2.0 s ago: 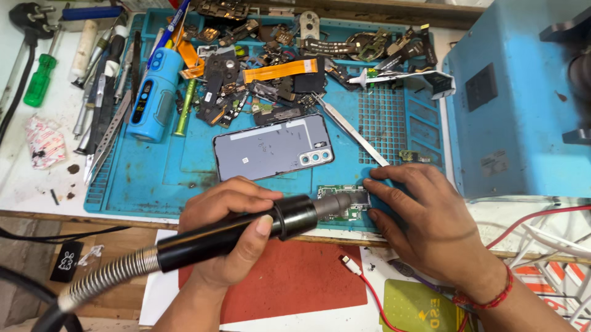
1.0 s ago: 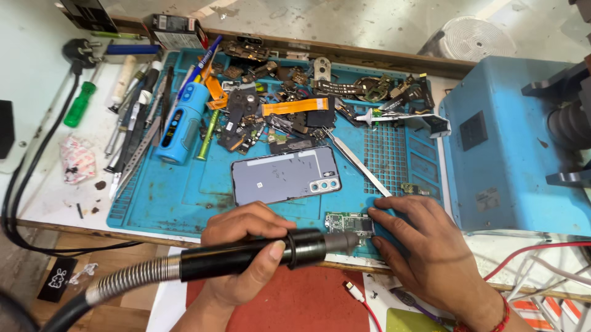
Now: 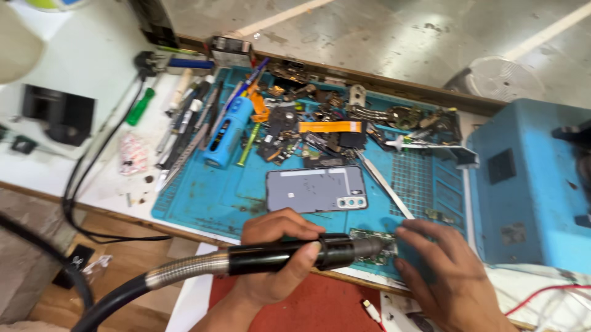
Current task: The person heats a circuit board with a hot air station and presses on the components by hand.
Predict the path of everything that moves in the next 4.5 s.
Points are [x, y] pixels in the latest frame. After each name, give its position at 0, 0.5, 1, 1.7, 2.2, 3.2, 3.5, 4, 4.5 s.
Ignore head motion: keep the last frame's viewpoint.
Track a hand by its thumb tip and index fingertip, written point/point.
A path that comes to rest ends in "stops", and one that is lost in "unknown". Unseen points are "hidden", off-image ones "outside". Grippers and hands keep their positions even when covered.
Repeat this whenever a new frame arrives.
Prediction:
black hot air gun with metal nozzle: [303, 254] [299, 252] [298, 251] [293, 247] [296, 248] [298, 254] stops

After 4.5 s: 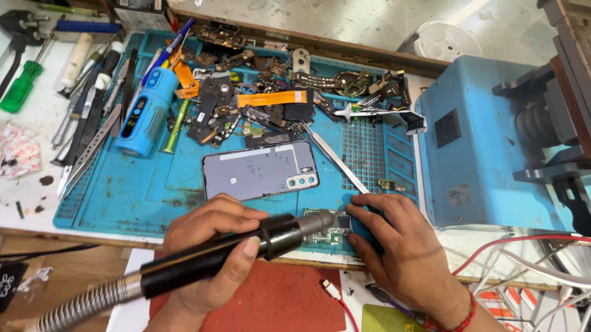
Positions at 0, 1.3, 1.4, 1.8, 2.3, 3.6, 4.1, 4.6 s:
left hand: [255, 240]/[251, 226] [257, 246]/[254, 232] [252, 243]/[250, 229] [264, 249]/[259, 234] [256, 239]/[250, 225] [253, 250]/[252, 234] [256, 242]/[249, 228] [262, 246]/[255, 232]

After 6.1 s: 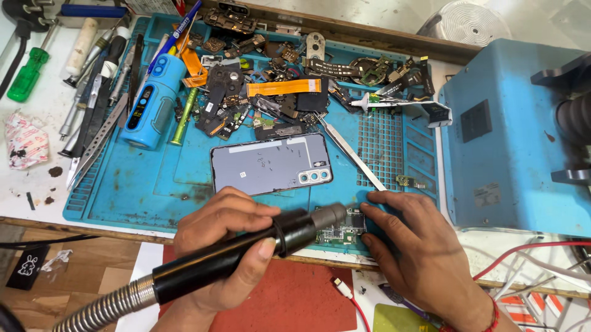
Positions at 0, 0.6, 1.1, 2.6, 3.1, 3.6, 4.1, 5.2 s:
black hot air gun with metal nozzle: [251, 246] [255, 262] [254, 262] [252, 252] [249, 255] [247, 257] [242, 250] [245, 264]
left hand: [270, 242]/[262, 224] [275, 261]/[270, 241] [278, 259]/[271, 237] [272, 252]/[266, 231] [269, 253]/[265, 234] [266, 254]/[260, 237] [256, 243]/[248, 229] [263, 260]/[258, 240]
right hand: [367, 238]/[366, 205] [369, 239]/[367, 206] [370, 242]/[367, 208] [367, 244]/[367, 209] [368, 246]/[369, 213] [369, 248]/[370, 215] stops

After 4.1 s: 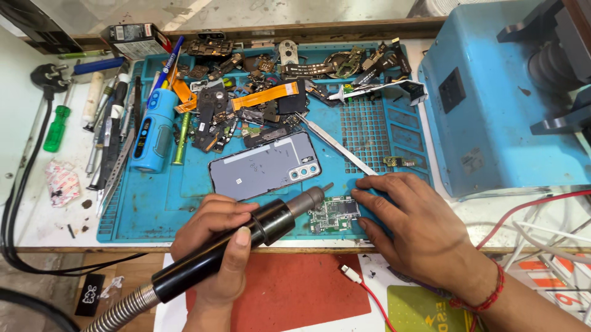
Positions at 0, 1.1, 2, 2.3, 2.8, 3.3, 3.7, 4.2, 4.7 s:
black hot air gun with metal nozzle: [236, 239] [241, 250] [251, 255] [251, 244] [237, 237] [239, 243] [237, 241] [243, 244] [244, 252]
left hand: [246, 230]/[242, 220] [254, 244]/[253, 229] [266, 250]/[263, 234] [268, 235]/[261, 221] [247, 231]/[248, 223] [254, 232]/[251, 228] [254, 231]/[251, 232] [259, 235]/[256, 228] [260, 242]/[261, 232]

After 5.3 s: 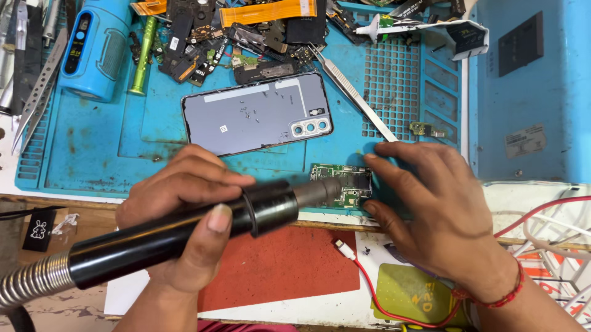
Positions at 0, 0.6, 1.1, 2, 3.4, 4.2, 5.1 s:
black hot air gun with metal nozzle: [212, 223] [214, 228] [229, 221] [224, 211] [227, 221] [233, 238] [226, 215]
left hand: [230, 213]/[233, 194] [232, 212]/[234, 193] [262, 222]/[252, 189] [261, 223]/[248, 189] [261, 222]/[249, 192] [259, 237]/[252, 203] [240, 212]/[238, 185]
right hand: [374, 205]/[373, 159] [378, 196]/[374, 159] [379, 204]/[376, 161] [379, 204]/[379, 160] [380, 200]/[370, 167] [384, 200]/[375, 165] [389, 205]/[385, 169]

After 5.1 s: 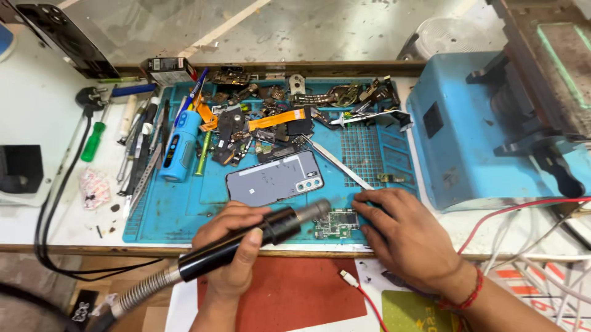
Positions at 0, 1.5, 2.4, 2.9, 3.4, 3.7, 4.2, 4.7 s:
left hand: [260, 232]/[258, 219] [265, 234]/[266, 225] [267, 232]/[267, 223] [272, 234]/[269, 223] [254, 243]/[250, 222] [272, 235]/[266, 221] [262, 234]/[260, 220] [272, 239]/[268, 228]

